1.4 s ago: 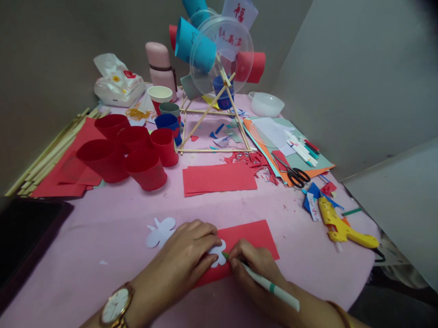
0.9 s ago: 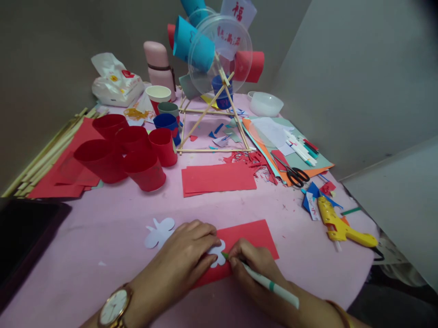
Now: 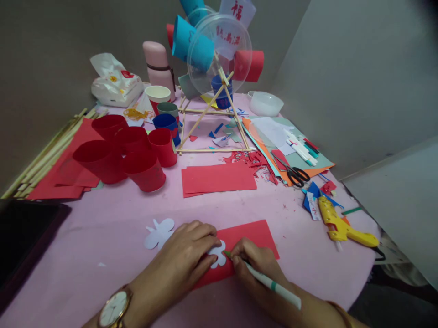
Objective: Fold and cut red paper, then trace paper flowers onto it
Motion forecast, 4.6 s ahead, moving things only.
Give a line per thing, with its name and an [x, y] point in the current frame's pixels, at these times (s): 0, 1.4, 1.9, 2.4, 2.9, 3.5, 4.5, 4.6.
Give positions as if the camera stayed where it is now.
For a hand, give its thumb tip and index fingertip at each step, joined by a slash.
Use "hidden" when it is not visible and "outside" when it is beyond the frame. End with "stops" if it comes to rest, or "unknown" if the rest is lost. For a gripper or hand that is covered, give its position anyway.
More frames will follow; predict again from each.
white marker with green tip: [264, 280] [265, 277] [266, 275] [266, 275] [265, 273] [259, 264] stops
left hand: [214, 255]/[224, 253] [222, 275]/[225, 256] [222, 276]/[225, 257] [224, 276]/[226, 254] [222, 276]/[226, 254] stops
right hand: [236, 258]/[235, 266] [237, 255]/[237, 263] [238, 254]/[237, 261] [237, 252]/[237, 261] [236, 251]/[237, 259] [230, 247]/[230, 254] stops

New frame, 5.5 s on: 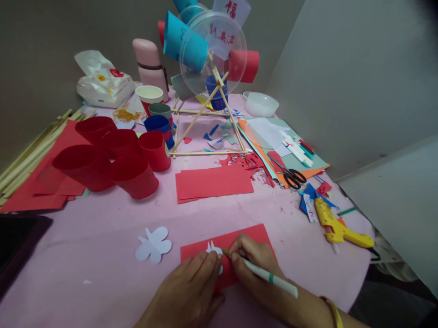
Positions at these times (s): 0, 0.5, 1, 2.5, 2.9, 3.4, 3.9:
white marker with green tip: [261, 272] [264, 276] [270, 269] [249, 257] [250, 258] [252, 260] [255, 246]
right hand: [234, 255]/[234, 264] [235, 257]/[235, 266] [238, 256]/[240, 264] [225, 252]/[225, 254] [227, 253]/[225, 255] [229, 255]/[228, 258] [233, 245]/[232, 248]

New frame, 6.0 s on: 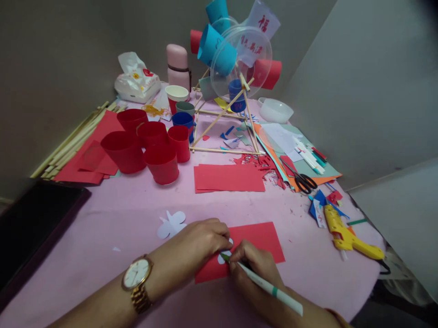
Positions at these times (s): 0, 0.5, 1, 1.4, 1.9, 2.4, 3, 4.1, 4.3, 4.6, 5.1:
right hand: [236, 262]/[236, 271] [235, 262]/[234, 269] [235, 263]/[234, 270] [237, 263]/[234, 271] [237, 263]/[234, 272] [237, 268]/[232, 276] [238, 275]/[233, 282] [243, 278]/[238, 283] [243, 276]/[237, 283] [242, 277]/[239, 285] [244, 272]/[241, 280]

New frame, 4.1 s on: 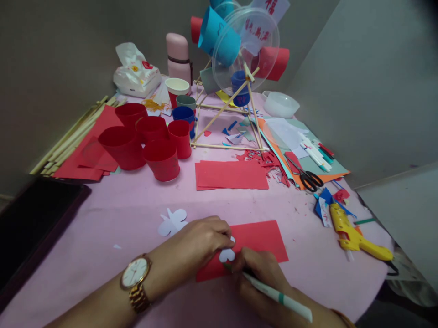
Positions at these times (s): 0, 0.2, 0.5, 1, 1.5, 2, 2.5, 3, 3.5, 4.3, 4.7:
white marker with green tip: [270, 292] [270, 291] [269, 290] [272, 288] [272, 284] [272, 289] [292, 271] [298, 256] [291, 256] [275, 238] [274, 244]
left hand: [230, 250]/[240, 258] [232, 248]/[238, 259] [233, 252]/[238, 258] [232, 252]/[238, 257] [234, 250]/[241, 257] [233, 250]/[240, 255] [231, 249]/[237, 258] [225, 257]/[228, 263] [234, 267]/[234, 250] [234, 275]/[233, 253] [233, 276]/[232, 251]
right hand: [245, 276]/[239, 282] [244, 275]/[238, 281] [244, 276]/[240, 284] [246, 271]/[242, 279] [249, 270]/[244, 274] [249, 273]/[243, 279] [255, 252]/[258, 259] [263, 238]/[270, 243] [257, 241]/[262, 245] [246, 228]/[251, 233] [247, 231]/[239, 237]

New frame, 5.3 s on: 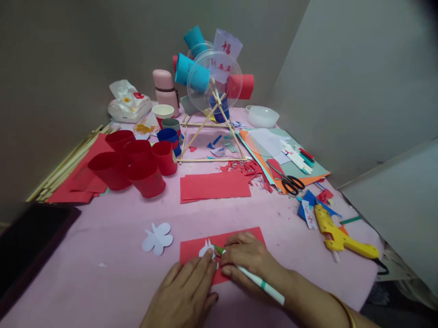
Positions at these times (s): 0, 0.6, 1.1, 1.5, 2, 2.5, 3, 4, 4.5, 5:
white marker with green tip: [250, 276] [251, 275] [251, 278] [255, 305] [255, 306] [256, 307] [255, 307] [255, 307] [252, 307] [251, 305]
white paper flower cutout: [209, 254] [212, 261] [213, 264] [211, 264] [209, 265] [208, 265] [207, 265] [208, 265] [208, 264] [209, 260]
left hand: [208, 283]/[216, 261] [210, 263]/[219, 258] [212, 263]/[221, 265] [212, 260]/[217, 264] [212, 261]/[219, 264] [211, 261]/[220, 265] [212, 261]/[220, 265] [211, 267]/[221, 266] [212, 266]/[220, 266] [209, 268]/[218, 267]
right hand: [223, 267]/[221, 273] [225, 259]/[221, 268] [226, 262]/[220, 271] [228, 284]/[224, 291] [229, 284]/[224, 290] [227, 286]/[223, 293] stops

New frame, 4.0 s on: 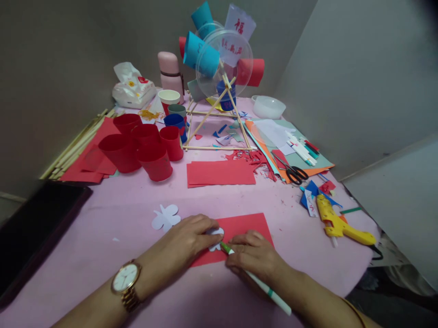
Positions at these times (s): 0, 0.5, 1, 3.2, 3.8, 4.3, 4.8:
white marker with green tip: [257, 280] [254, 280] [254, 278] [252, 267] [254, 275] [254, 276] [254, 279]
left hand: [217, 245]/[226, 244] [217, 244]/[225, 245] [215, 246]/[223, 245] [216, 241]/[228, 245] [214, 236]/[225, 244] [215, 238]/[226, 242] [215, 239]/[226, 242]
right hand: [229, 264]/[227, 268] [229, 264]/[225, 268] [229, 262]/[227, 267] [230, 254]/[223, 253] [230, 258]/[225, 264] [229, 262]/[224, 264] [230, 264]/[224, 266]

